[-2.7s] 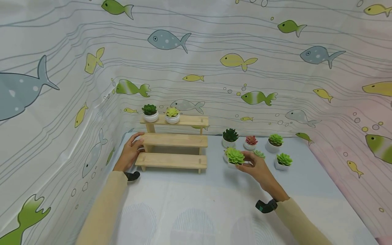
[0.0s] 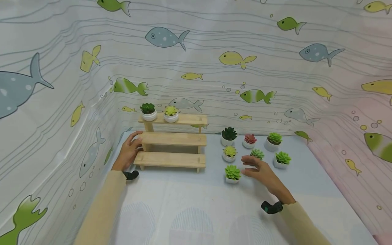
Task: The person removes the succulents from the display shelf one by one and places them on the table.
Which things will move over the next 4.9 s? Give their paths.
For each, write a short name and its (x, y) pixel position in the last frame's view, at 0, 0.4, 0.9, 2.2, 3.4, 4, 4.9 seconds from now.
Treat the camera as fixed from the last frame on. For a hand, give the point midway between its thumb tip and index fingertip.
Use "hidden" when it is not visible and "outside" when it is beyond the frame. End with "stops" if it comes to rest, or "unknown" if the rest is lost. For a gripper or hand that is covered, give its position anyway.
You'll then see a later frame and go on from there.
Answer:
right hand: (239, 165) (237, 152) (226, 138) (188, 118) (168, 113) stops

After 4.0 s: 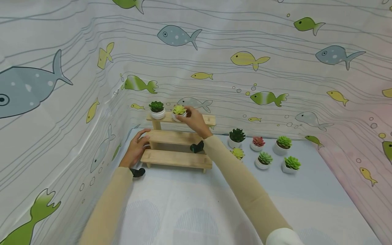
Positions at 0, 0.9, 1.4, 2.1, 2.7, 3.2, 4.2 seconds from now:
yellow-green succulent in white pot: (179, 112) (180, 113) (181, 114) (188, 118) (195, 122) (203, 126) (221, 135)
right hand: (176, 111) (175, 113) (177, 114) (183, 117) (190, 122) (199, 126) (217, 135)

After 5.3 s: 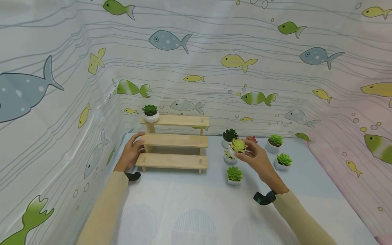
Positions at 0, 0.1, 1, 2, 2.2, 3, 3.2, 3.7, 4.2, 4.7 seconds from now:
yellow-green succulent in white pot: (239, 148) (241, 149) (258, 161) (265, 175) (265, 176) (264, 178) stops
right hand: (236, 147) (238, 149) (256, 162) (264, 174) (265, 176) (263, 178) (263, 178) (263, 179) (271, 169) (263, 154)

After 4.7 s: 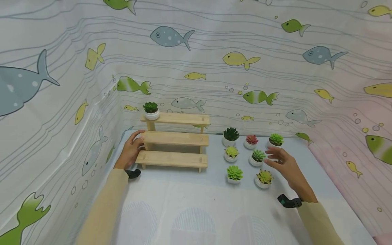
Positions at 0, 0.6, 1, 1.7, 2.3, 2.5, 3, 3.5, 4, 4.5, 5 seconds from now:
right hand: (264, 153) (244, 138) (230, 128) (198, 122) (174, 117) (165, 117) (152, 111) (148, 111) (146, 111) (148, 111) (150, 110)

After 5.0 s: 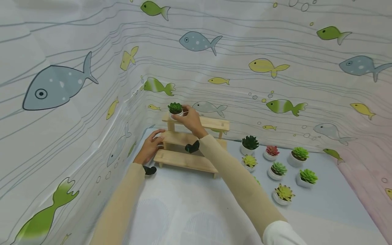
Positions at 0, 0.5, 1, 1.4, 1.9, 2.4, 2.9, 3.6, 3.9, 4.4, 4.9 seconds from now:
dark green succulent in white pot: (176, 111) (185, 112) (195, 118) (205, 124) (220, 132) (236, 139) (255, 146) (272, 157) (282, 164) (295, 173) (306, 180)
right hand: (172, 110) (181, 111) (191, 119) (200, 124) (215, 133) (232, 139) (252, 145) (269, 156) (281, 163) (293, 171) (304, 181)

